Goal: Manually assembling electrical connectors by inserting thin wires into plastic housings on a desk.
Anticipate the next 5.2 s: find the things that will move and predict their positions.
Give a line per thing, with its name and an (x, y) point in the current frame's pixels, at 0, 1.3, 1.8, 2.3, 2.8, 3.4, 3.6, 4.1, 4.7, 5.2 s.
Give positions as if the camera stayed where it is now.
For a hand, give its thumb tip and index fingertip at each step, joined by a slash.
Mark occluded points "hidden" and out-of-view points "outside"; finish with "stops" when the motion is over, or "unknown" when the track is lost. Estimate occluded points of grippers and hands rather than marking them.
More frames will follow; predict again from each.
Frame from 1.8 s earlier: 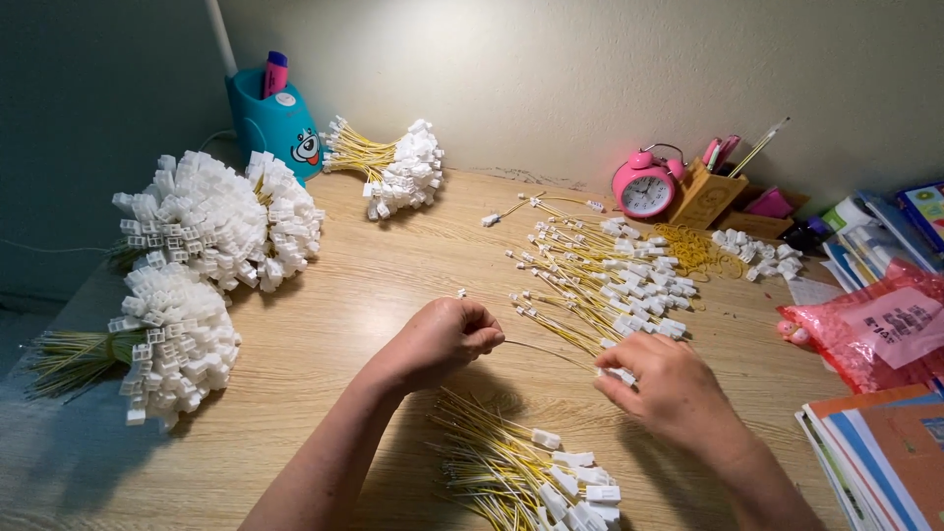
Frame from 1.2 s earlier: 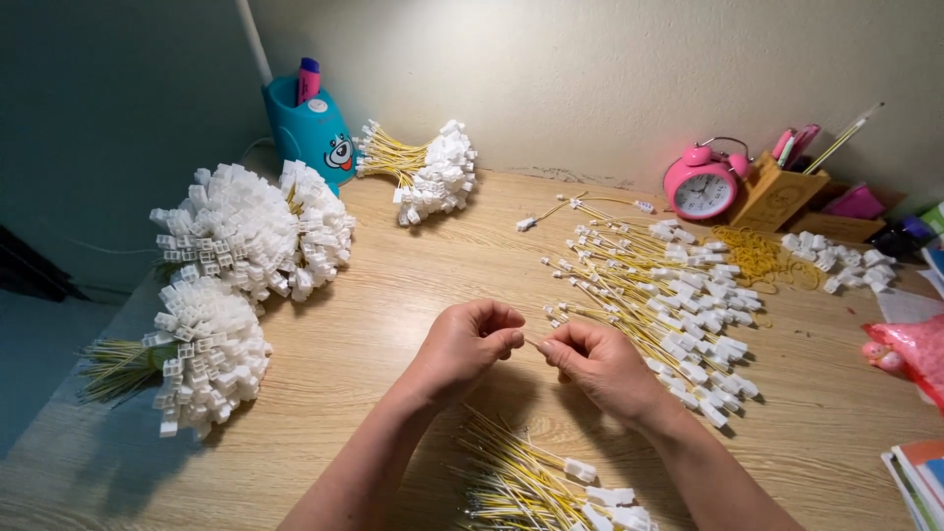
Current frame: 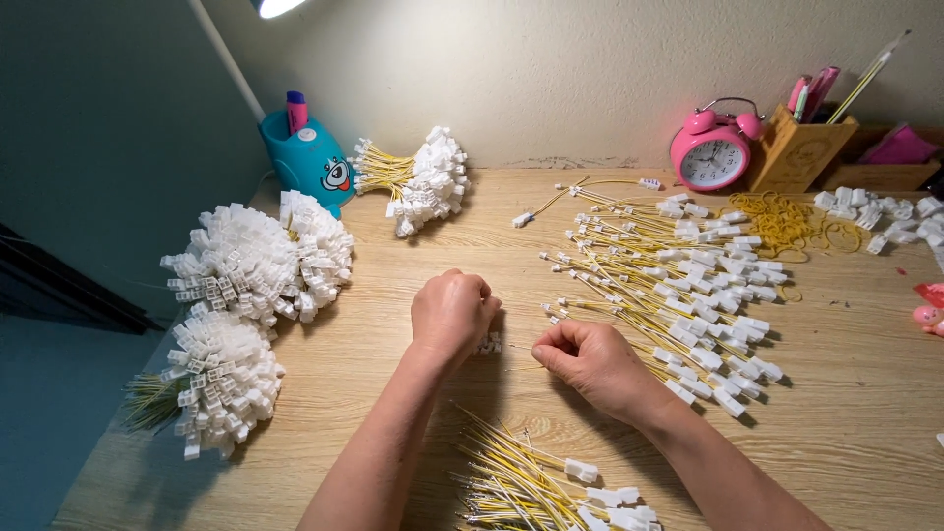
small white connector housing: hidden (507, 320) (519, 330) (518, 330) (523, 339) (526, 350) (528, 352) (525, 347) (526, 353) (531, 354)
left hand: (488, 303)/(485, 297) (510, 322)/(508, 315) (513, 331)/(515, 314) (513, 330)/(518, 325) (518, 339)/(522, 336) (523, 348)/(526, 349) (527, 351)/(530, 352) (520, 344)/(525, 346) (522, 349)/(526, 352) (527, 355)/(530, 355)
right hand: (539, 355)/(537, 351) (542, 342)/(545, 349) (546, 336)/(547, 348) (553, 337)/(553, 347) (553, 344)/(558, 357) (553, 356)/(561, 366) (555, 356)/(563, 366) (558, 354)/(566, 363) (557, 354)/(566, 365) (551, 358)/(560, 367)

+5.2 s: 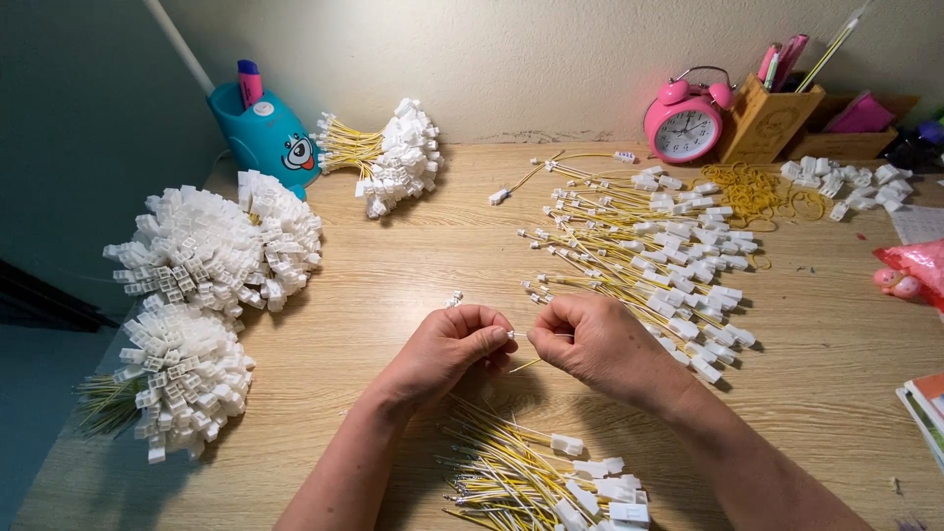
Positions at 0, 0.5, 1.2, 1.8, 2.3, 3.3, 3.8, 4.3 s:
yellow wire pair with white plug: (534, 341) (535, 336) (529, 319) (520, 345) (535, 322) stops
small white connector housing: (512, 333) (513, 327) (502, 311) (499, 311) (508, 316) (512, 326) (515, 329) (518, 331)
left hand: (509, 334)/(511, 334) (509, 325)/(515, 325) (496, 308)/(502, 317) (492, 303)/(497, 313) (502, 309)/(510, 322) (505, 320)/(516, 332) (508, 323)/(514, 335) (513, 323)/(518, 335)
right hand: (533, 336)/(542, 345) (537, 331)/(539, 337) (524, 326)/(521, 324) (506, 349)/(501, 352) (534, 331)/(536, 334) (539, 331)/(554, 344) (533, 335)/(556, 349) (536, 330)/(538, 331)

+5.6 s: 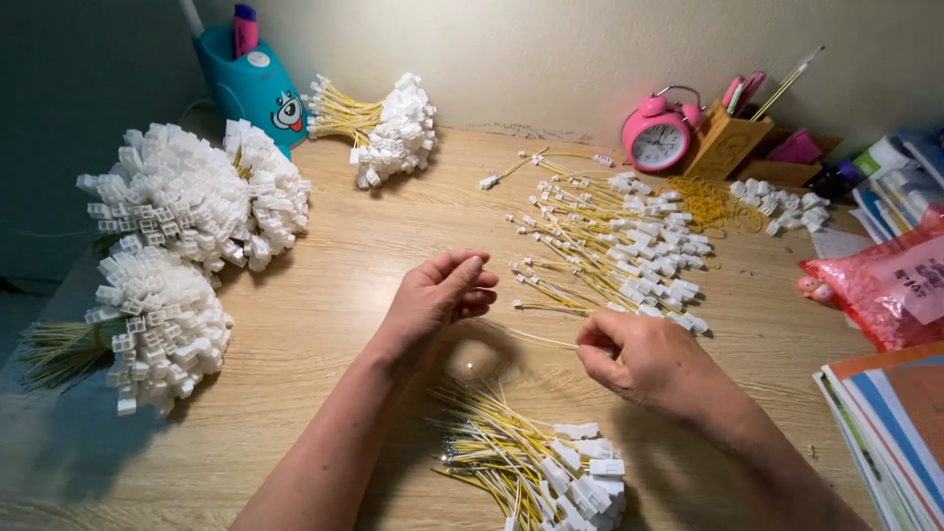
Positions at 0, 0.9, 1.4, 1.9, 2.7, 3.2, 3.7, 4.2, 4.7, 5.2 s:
yellow wire pair with white plug: (569, 345) (579, 304) (581, 309) (578, 307) (565, 309) (570, 315) (521, 292) (526, 297) (518, 304) (515, 307)
left hand: (477, 263)/(486, 262) (503, 267)/(501, 278) (491, 266)/(490, 275) (519, 281)/(514, 283) (526, 282)/(527, 296) (493, 269)/(494, 271) (505, 280)/(506, 272) (497, 279)/(490, 270) (494, 289)/(488, 267) (494, 298)/(494, 288)
right hand: (598, 358)/(591, 363) (594, 317)/(593, 324) (598, 321)/(594, 327) (596, 316)/(592, 318) (585, 325)/(583, 325) (589, 331)/(587, 330) (522, 295)/(519, 306) (528, 289)/(526, 298) (520, 302)/(514, 304) (516, 308)/(515, 309)

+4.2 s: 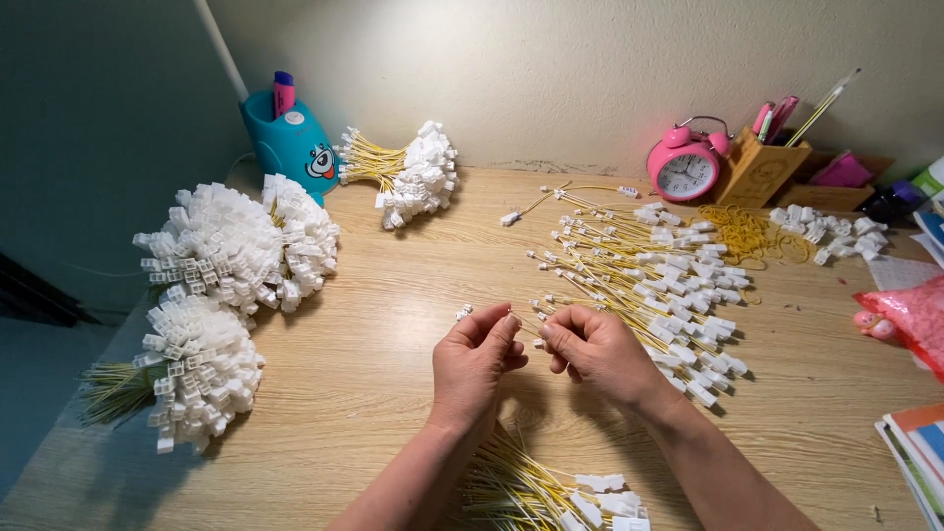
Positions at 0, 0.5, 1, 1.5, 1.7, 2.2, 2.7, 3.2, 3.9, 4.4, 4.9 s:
yellow wire pair with white plug: (544, 338) (536, 344) (533, 347) (569, 326) (564, 327) (554, 330) (555, 302) stops
left hand: (514, 319)/(509, 309) (512, 329)/(507, 307) (512, 338)/(512, 327) (459, 307)/(462, 297) (469, 305)/(464, 295) (472, 305)/(466, 314) (512, 287)/(515, 275) (507, 292)/(511, 291) (512, 298)/(517, 298) stops
right hand: (545, 329)/(544, 338) (538, 343)/(533, 344) (535, 348)/(534, 349) (570, 319)/(564, 317) (561, 327)/(560, 322) (552, 326)/(552, 331) (554, 297)/(549, 303) (552, 297)/(552, 304) stops

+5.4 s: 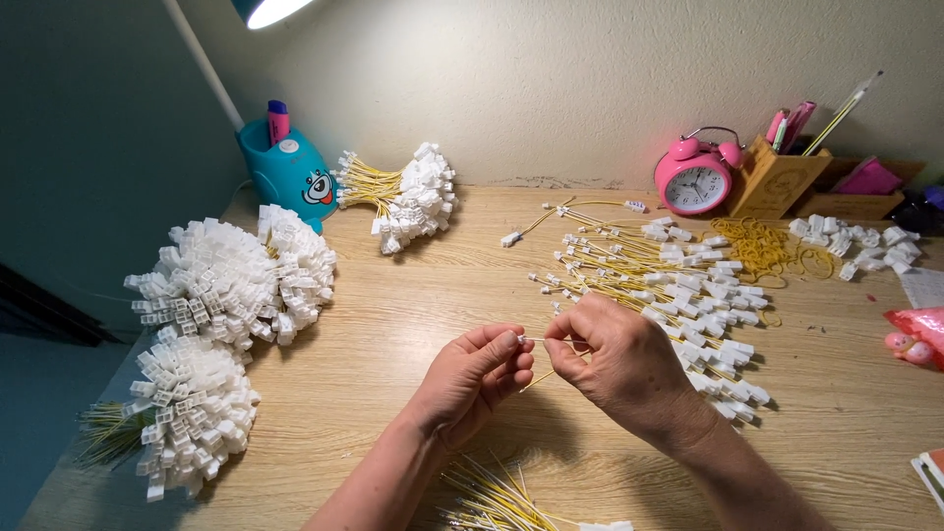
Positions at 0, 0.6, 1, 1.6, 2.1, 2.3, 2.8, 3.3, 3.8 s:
yellow wire pair with white plug: (555, 348) (555, 345) (553, 344) (552, 347) (552, 347) (551, 347) (547, 346) (543, 349) (531, 345)
left hand: (514, 337)/(520, 332) (504, 330)/(500, 319) (511, 332)/(509, 320) (514, 334)/(510, 323) (515, 336)/(512, 325) (515, 337)/(512, 324) (515, 337)/(510, 324) (518, 342)/(514, 324) (505, 327)/(500, 315)
right hand: (555, 339)/(555, 346) (557, 335)/(561, 348) (554, 333)/(557, 349) (554, 339)/(557, 350) (553, 339)/(556, 348) (550, 342)/(551, 349) (548, 340)/(549, 347) (541, 342)/(543, 350) (536, 355)/(527, 351)

